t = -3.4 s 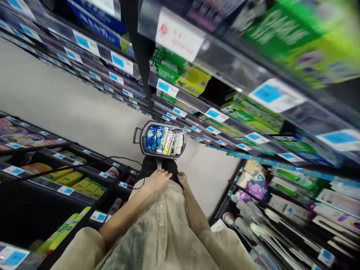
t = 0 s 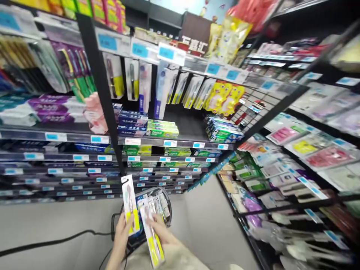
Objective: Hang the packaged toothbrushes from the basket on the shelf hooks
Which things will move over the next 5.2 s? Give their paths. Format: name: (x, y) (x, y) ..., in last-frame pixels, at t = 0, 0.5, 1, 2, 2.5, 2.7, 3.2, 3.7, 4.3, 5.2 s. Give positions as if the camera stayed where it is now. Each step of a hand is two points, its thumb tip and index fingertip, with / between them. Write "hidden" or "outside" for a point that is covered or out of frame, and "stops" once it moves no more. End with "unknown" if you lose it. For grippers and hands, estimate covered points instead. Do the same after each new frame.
pink toothbrush in white and yellow pack: hidden (169, 196) (214, 113) (208, 103) (195, 95) (194, 95) hidden hidden hidden hidden
pink toothbrush in white and yellow pack: (130, 205) (128, 215) (132, 216) (125, 217) (122, 219) (121, 220) (131, 206) (124, 209) (123, 206) (225, 122)
left hand: (134, 215)/(132, 212) (131, 224)/(127, 220) (135, 229)/(131, 222) (127, 229)/(126, 224) (125, 232)/(124, 226) (124, 233)/(122, 227) (138, 218)/(135, 211) (142, 217)/(137, 208) (133, 218)/(128, 209) (143, 222)/(145, 219)

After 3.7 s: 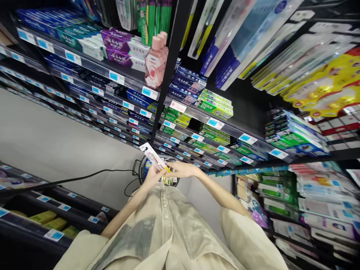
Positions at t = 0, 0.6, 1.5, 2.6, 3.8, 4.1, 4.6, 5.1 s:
pink toothbrush in white and yellow pack: (155, 159) (154, 156) (336, 119) outside (319, 67) (316, 67) (314, 63) hidden
left hand: (167, 172)/(164, 164) (160, 168)/(157, 161) (167, 175)/(167, 174) (165, 173)/(165, 173) (168, 174)/(168, 173) (170, 175)/(170, 174) (175, 171)/(175, 170) (182, 168)/(180, 167)
right hand: (165, 177)/(163, 171) (158, 182)/(161, 180) (328, 133)/(308, 141) (356, 117)/(336, 119) (301, 82)/(293, 90) (284, 86)/(299, 81) (301, 56)/(329, 42) (292, 59)/(317, 46)

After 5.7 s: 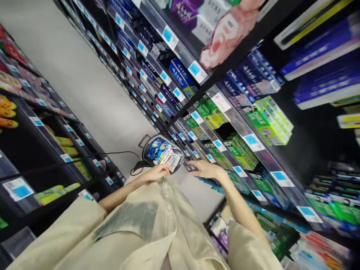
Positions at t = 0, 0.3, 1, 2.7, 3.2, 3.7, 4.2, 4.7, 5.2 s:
blue-green toothbrush in white and yellow pack: hidden hidden hidden (176, 152) (173, 155) (180, 146) (180, 143) (188, 143) (327, 148)
left hand: (168, 172)/(171, 172) (159, 166)/(162, 167) (155, 163)/(155, 165) unknown
right hand: (190, 175)/(185, 165) (173, 168)/(172, 164) unknown

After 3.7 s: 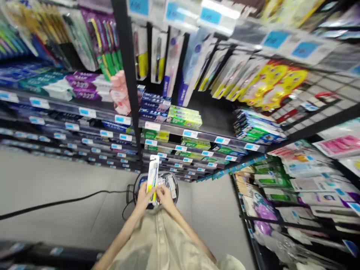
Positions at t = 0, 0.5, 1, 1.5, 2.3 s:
blue-green toothbrush in white and yellow pack: (152, 177) (150, 174) (156, 170) (207, 120) (216, 83)
left hand: (157, 188)/(153, 184) (154, 188)/(151, 185) (156, 187)/(156, 185) (159, 194)/(159, 192) (154, 193)/(155, 192)
right hand: (156, 188)/(156, 193) (149, 198)/(150, 198) (157, 187)/(159, 180) (202, 142)/(205, 133) (209, 105)/(218, 98)

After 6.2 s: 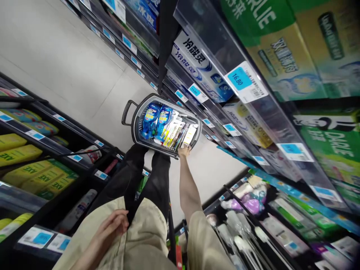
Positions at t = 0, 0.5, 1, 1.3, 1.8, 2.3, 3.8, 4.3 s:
blue toothbrush in white and yellow pack: hidden (188, 138) (168, 176) hidden hidden hidden hidden hidden
left hand: (120, 216)/(126, 213) (121, 220)/(128, 214) outside/(133, 227) unknown
right hand: (181, 148)/(183, 144) (180, 154)/(181, 150) (179, 197)/(180, 185) unknown

